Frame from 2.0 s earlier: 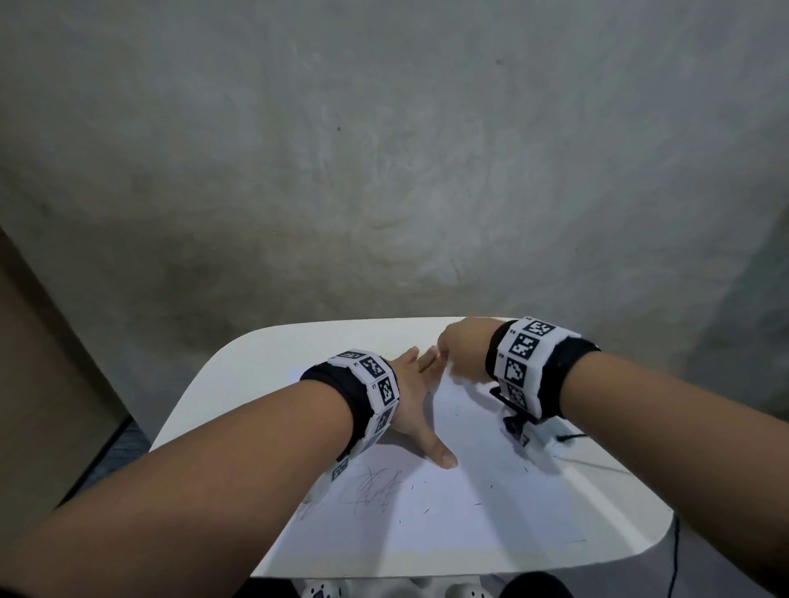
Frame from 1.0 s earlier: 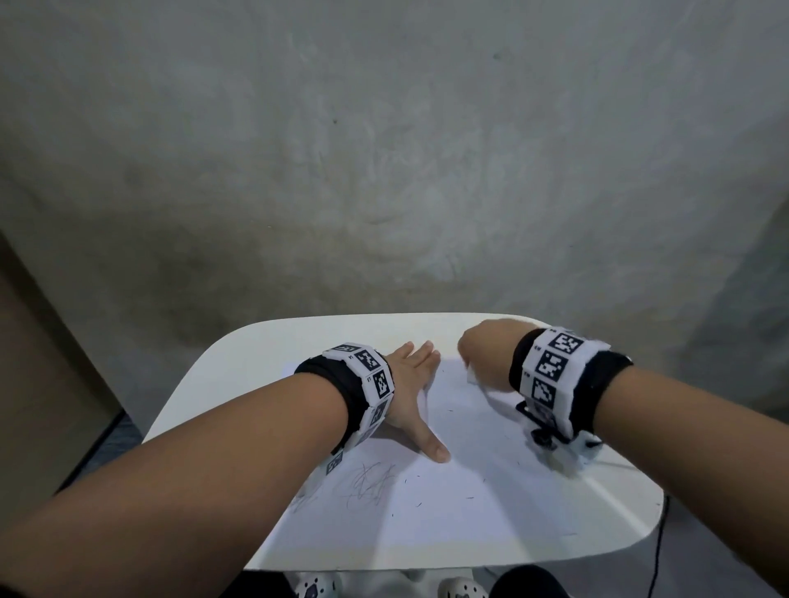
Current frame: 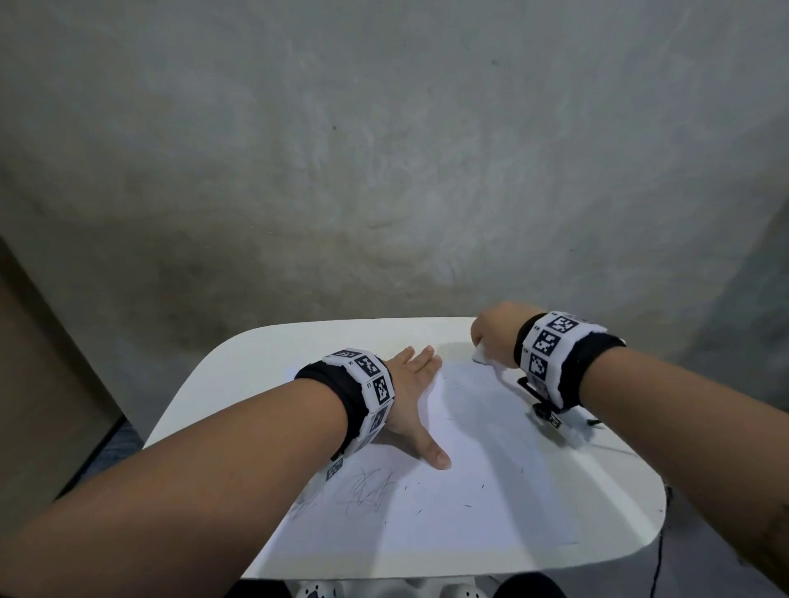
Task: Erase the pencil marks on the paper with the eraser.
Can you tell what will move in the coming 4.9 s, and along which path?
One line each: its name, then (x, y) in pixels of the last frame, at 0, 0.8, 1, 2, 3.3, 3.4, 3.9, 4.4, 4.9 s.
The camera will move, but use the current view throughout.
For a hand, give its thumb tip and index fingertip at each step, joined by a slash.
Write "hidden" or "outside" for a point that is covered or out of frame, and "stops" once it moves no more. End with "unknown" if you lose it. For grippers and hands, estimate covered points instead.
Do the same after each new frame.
small white eraser: (480, 354) (449, 332) (456, 340) (435, 364) (427, 367) hidden hidden hidden hidden
left hand: (439, 464)/(438, 355) (451, 450)/(437, 347) (422, 438)/(413, 338) (396, 457)/(405, 354) (398, 456)/(404, 355) (398, 456)/(404, 362) (398, 457)/(405, 354) stops
right hand: (487, 352)/(492, 354) (453, 330)/(449, 332) (451, 339)/(442, 332) (437, 361)/(444, 362) (436, 377)/(440, 369) (422, 381)/(427, 377) (426, 368)/(437, 360) (439, 368)/(448, 359) (437, 358)/(441, 353)

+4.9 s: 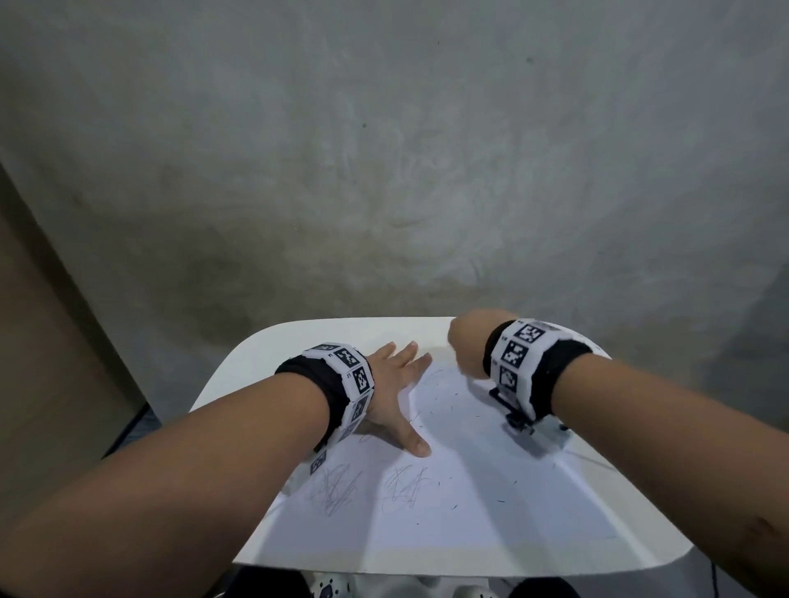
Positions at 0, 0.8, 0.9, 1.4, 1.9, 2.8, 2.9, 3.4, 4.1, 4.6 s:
small white eraser: hidden (442, 366) (443, 362) (418, 380) (434, 371) (467, 353) (466, 359) (456, 389) (439, 435) (427, 447)
white paper sheet with pencil scribbles: (441, 450) (441, 450) (441, 450) (441, 450) (441, 450) (442, 432) (450, 418) (446, 411) stops
left hand: (422, 455)/(428, 353) (424, 455)/(426, 354) (419, 460)/(417, 357) (419, 462)/(417, 359) (417, 463)/(415, 358) (425, 436)/(416, 347) (433, 424)/(422, 342) (412, 478)/(447, 370) stops
right hand: (461, 358)/(465, 353) (449, 364)/(457, 360) (450, 359)/(458, 357) (431, 372)/(433, 369) (453, 376)/(460, 372) (473, 350)/(464, 362) (469, 357)/(466, 367) (472, 440)/(450, 418) (447, 431)/(448, 430) (431, 450)/(424, 441)

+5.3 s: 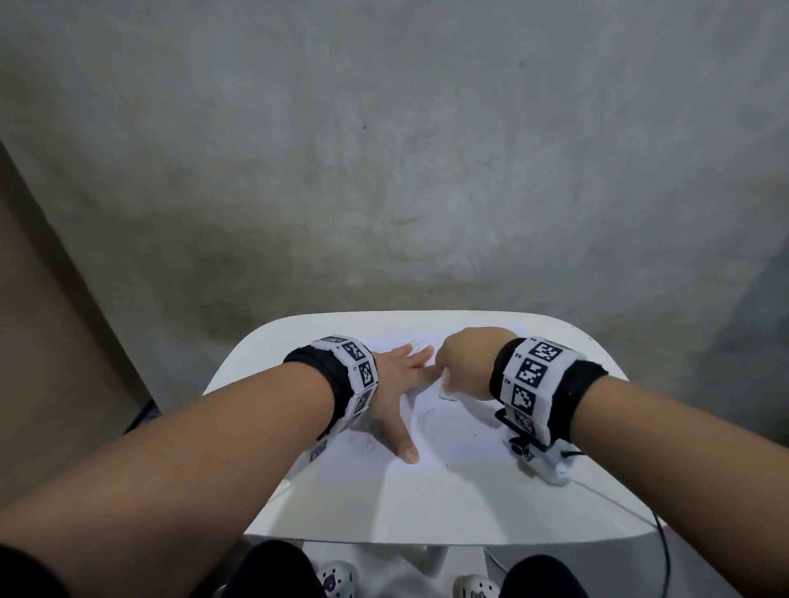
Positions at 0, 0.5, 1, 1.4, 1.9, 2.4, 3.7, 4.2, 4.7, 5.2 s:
small white eraser: (445, 387) (433, 400) (412, 441) (429, 394) (413, 418) (436, 385) (399, 429) (400, 415) (396, 417) (403, 402)
left hand: (410, 459)/(445, 361) (400, 463)/(436, 363) (396, 466)/(432, 370) (401, 464)/(433, 363) (402, 467)/(432, 368) (401, 458)/(426, 356) (387, 453)/(410, 356) (384, 452)/(408, 351) (384, 454)/(407, 355) (359, 456)/(381, 357)
right hand: (449, 381)/(451, 383) (439, 403)/(446, 405) (415, 437)/(409, 424) (427, 402)/(428, 394) (411, 425)/(402, 409) (439, 382)/(438, 386) (418, 425)/(396, 420) (411, 408)/(395, 402) (399, 407)/(389, 401) (397, 387)/(395, 391)

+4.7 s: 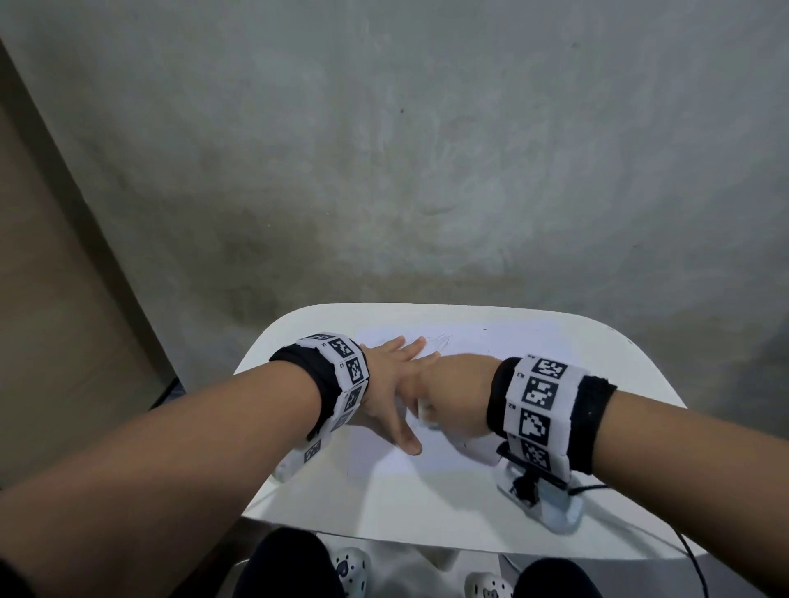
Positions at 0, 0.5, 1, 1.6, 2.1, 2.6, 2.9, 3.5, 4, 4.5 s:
small white eraser: (424, 413) (433, 398) (403, 429) (419, 404) (410, 412) (396, 422) (399, 404) (408, 393) (401, 396) (400, 394)
left hand: (410, 450)/(436, 349) (385, 450)/(408, 350) (381, 455)/(413, 352) (382, 455)/(413, 353) (381, 454)/(413, 353) (379, 457)/(413, 357) (379, 456)/(411, 353) (356, 464)/(398, 356) stops
right hand: (428, 403)/(417, 396) (427, 383)/(425, 386) (406, 424)/(397, 420) (419, 408)/(412, 415) (411, 418)/(403, 421) (394, 422)/(384, 409) (396, 415)/(389, 403) (412, 398)/(398, 396) (400, 401)/(383, 398) (398, 401)/(388, 393)

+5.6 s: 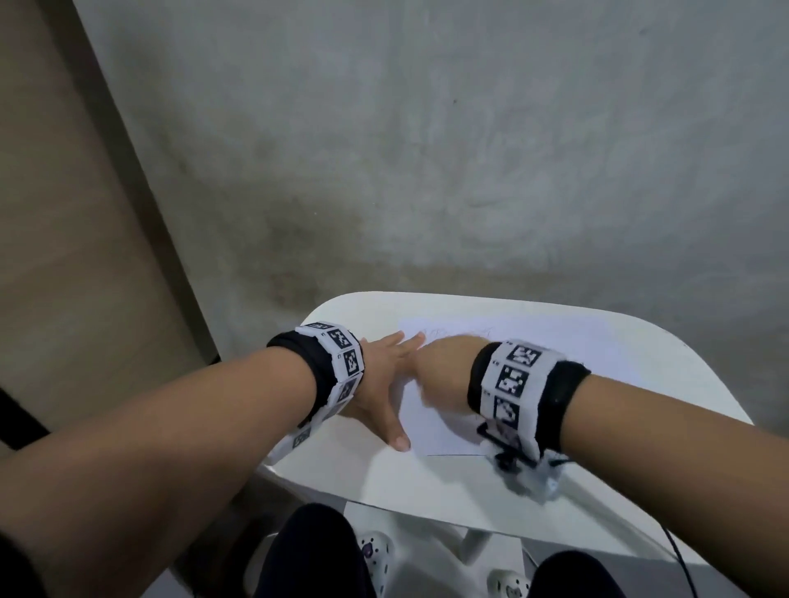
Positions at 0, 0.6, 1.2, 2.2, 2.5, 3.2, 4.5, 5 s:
small white eraser: (419, 392) (423, 402) (450, 384) (524, 350) (542, 368) (541, 368) (501, 364) (492, 362)
white paper sheet with pencil scribbles: (519, 386) (519, 386) (519, 386) (512, 400) (505, 410) stops
left hand: (399, 448)/(435, 345) (398, 446)/(433, 346) (397, 446)/(435, 347) (380, 462)/(428, 358) (405, 450)/(420, 356) (462, 423)/(467, 332) (439, 439)/(456, 341) (439, 439)/(456, 340)
right hand: (426, 390)/(415, 372) (425, 404)/(408, 383) (453, 390)/(454, 398) (521, 353)/(522, 359) (555, 365)/(552, 370) (547, 368)/(547, 366) (503, 366)/(511, 367) (493, 366)/(495, 365)

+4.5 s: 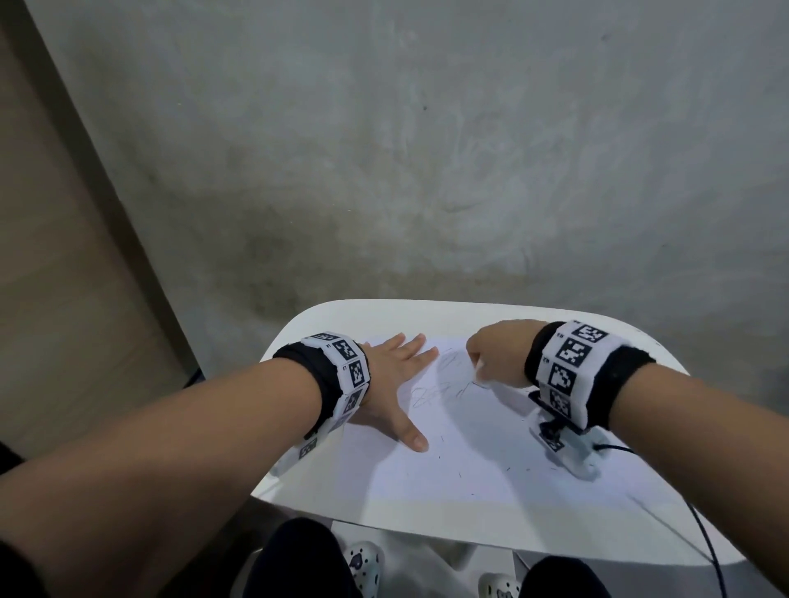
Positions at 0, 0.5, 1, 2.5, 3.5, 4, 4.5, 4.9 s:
small white eraser: (478, 370) (469, 368) (450, 384) (457, 367) (461, 373) (434, 386) (425, 390) (439, 369)
right hand: (480, 372)/(489, 372) (470, 372)/(473, 370) (455, 385)/(454, 386) (459, 371)/(461, 366) (464, 376)/(454, 379) (437, 387)/(427, 388) (429, 390)/(419, 389) (441, 371)/(434, 374)

